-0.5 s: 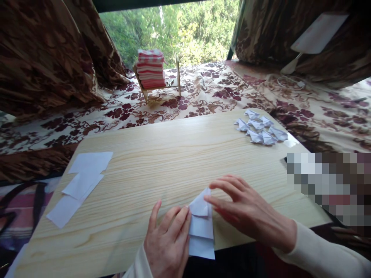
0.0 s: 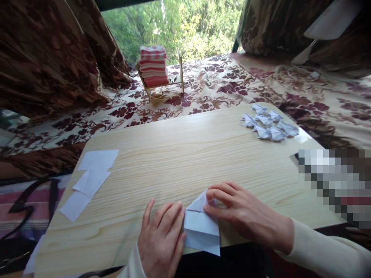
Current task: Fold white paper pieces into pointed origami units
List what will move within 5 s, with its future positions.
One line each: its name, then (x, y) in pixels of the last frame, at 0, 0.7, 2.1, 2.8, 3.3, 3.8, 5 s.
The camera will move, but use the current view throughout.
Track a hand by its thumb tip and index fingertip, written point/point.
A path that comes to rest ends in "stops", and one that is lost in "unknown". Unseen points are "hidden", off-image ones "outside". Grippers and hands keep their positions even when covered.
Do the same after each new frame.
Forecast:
white folded paper piece: (202, 222) (204, 223) (197, 239) (188, 233) (186, 233) (196, 242) (185, 232)
left hand: (183, 230)/(190, 211) (193, 231)/(196, 212) (189, 217)/(192, 210) (179, 215)/(184, 219) (181, 216)/(185, 222) (182, 231)/(180, 254) (175, 214)/(178, 228)
right hand: (216, 218)/(203, 211) (213, 217)/(200, 207) (202, 205)/(206, 211) (190, 224)/(195, 234) (186, 215)/(193, 226) (178, 227)/(190, 230) (184, 215)/(178, 212)

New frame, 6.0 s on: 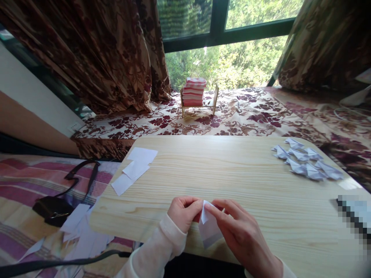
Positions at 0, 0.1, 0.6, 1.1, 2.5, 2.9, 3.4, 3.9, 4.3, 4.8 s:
white folded paper piece: (210, 225) (211, 224) (213, 225) (215, 222) (225, 223) (222, 220) (225, 214) (229, 218) (226, 215) (225, 218)
left hand: (208, 202)/(209, 209) (211, 206)/(213, 205) (210, 211)/(203, 206) (208, 207)/(210, 210) (216, 212)/(223, 218) (212, 211)/(218, 219) (215, 220)/(227, 226) (216, 221)/(227, 229) (218, 221)/(227, 224) (210, 213)/(218, 218)
right hand: (220, 216)/(203, 204) (222, 215)/(204, 203) (223, 215)/(208, 203) (225, 214)/(211, 202) (233, 211)/(224, 205) (233, 214)/(223, 208) (228, 210)/(226, 216) (230, 209)/(229, 220) (230, 209)/(229, 218) (231, 205)/(227, 214)

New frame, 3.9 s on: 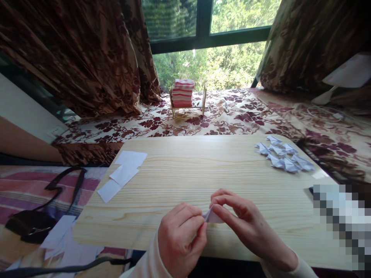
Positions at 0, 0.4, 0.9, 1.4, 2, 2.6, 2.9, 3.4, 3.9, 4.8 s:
white folded paper piece: (213, 215) (210, 213) (209, 217) (211, 221) (213, 221) (212, 222) (207, 229) (212, 233) (212, 237) (202, 243)
left hand: (201, 220)/(211, 227) (203, 220)/(211, 222) (195, 213)/(203, 217) (199, 219)/(203, 222) (201, 218)/(204, 224) (204, 220)/(200, 225) (199, 209)/(190, 215) (202, 210)/(192, 214) (203, 208)/(201, 209) (195, 210)/(197, 223)
right hand: (214, 207)/(214, 218) (214, 207)/(214, 216) (215, 203)/(212, 212) (213, 205)/(212, 216) (213, 206)/(211, 218) (213, 205)/(207, 218) (212, 221)/(206, 199) (214, 213)/(213, 217) (213, 208)/(214, 219) (203, 214)/(196, 215)

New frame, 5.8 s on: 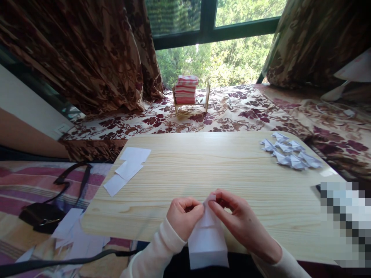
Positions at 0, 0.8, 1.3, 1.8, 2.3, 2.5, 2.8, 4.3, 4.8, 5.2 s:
white folded paper piece: (207, 234) (206, 231) (205, 228) (204, 225) (207, 225) (210, 225) (215, 224) (216, 228) (215, 228) (217, 226)
left hand: (204, 208)/(205, 217) (206, 205)/(206, 215) (203, 207)/(208, 204) (198, 212)/(209, 205) (202, 217)/(209, 210) (200, 213)/(207, 208) (206, 212)/(210, 204) (208, 210)/(209, 219) (209, 216)/(210, 231) (206, 219)/(206, 234)
right hand: (210, 202)/(209, 208) (212, 209)/(199, 206) (210, 212)/(195, 206) (210, 212)/(195, 206) (215, 209)/(204, 205) (220, 203)/(210, 201) (215, 194)/(220, 217) (214, 201)/(222, 217) (210, 210)/(210, 218) (212, 202)/(213, 215)

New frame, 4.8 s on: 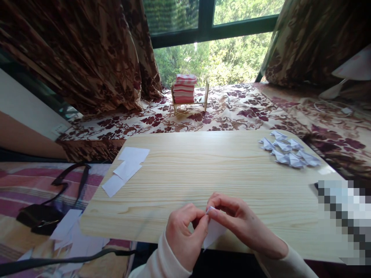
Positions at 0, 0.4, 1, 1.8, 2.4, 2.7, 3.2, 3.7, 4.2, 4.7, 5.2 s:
white folded paper piece: (214, 229) (216, 226) (212, 217) (209, 218) (214, 236) (186, 182) (209, 196) (211, 202) (211, 212) (206, 217) (203, 216)
left hand: (207, 216)/(209, 231) (205, 219)/(205, 234) (202, 221)/(202, 226) (200, 209)/(197, 222) (202, 217)/(197, 229) (172, 190)/(171, 192) (197, 204)/(195, 206) (201, 204)/(202, 209) (200, 209)/(202, 200) (198, 216)/(204, 206) (197, 216)/(202, 208)
right hand: (208, 210)/(209, 218) (211, 202)/(212, 215) (213, 200)/(209, 206) (211, 199)/(209, 211) (209, 215)/(213, 229) (241, 189)/(237, 200) (211, 203)/(217, 216) (211, 204)/(216, 217) (215, 204)/(214, 209) (214, 211)/(203, 204) (212, 216)/(203, 213)

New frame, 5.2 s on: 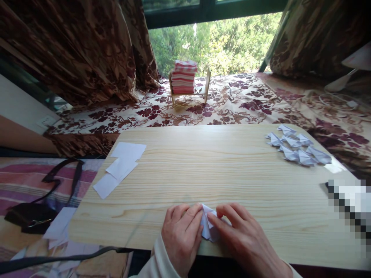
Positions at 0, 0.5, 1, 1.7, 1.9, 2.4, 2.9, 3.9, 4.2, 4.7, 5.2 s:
white folded paper piece: (208, 223) (208, 224) (208, 224) (207, 224) (207, 223) (207, 224) (206, 225) (209, 228) (214, 230) stops
left hand: (201, 223)/(206, 213) (201, 223)/(206, 213) (202, 222)/(206, 213) (202, 223)/(206, 213) (201, 224)/(205, 213) (200, 224)/(205, 214) (203, 223)/(208, 212) (208, 237)/(208, 219) (207, 239)/(210, 223) (209, 248)/(210, 226) (204, 240)/(210, 224)
right hand: (218, 224)/(207, 219) (219, 227)/(209, 226) (217, 230)/(208, 228) (218, 236)/(206, 226) (220, 238)/(206, 228) (217, 236)/(207, 229) (217, 237)/(206, 229) (222, 233)/(208, 221) (235, 230)/(218, 216) (224, 228)/(210, 217) (220, 231)/(210, 217)

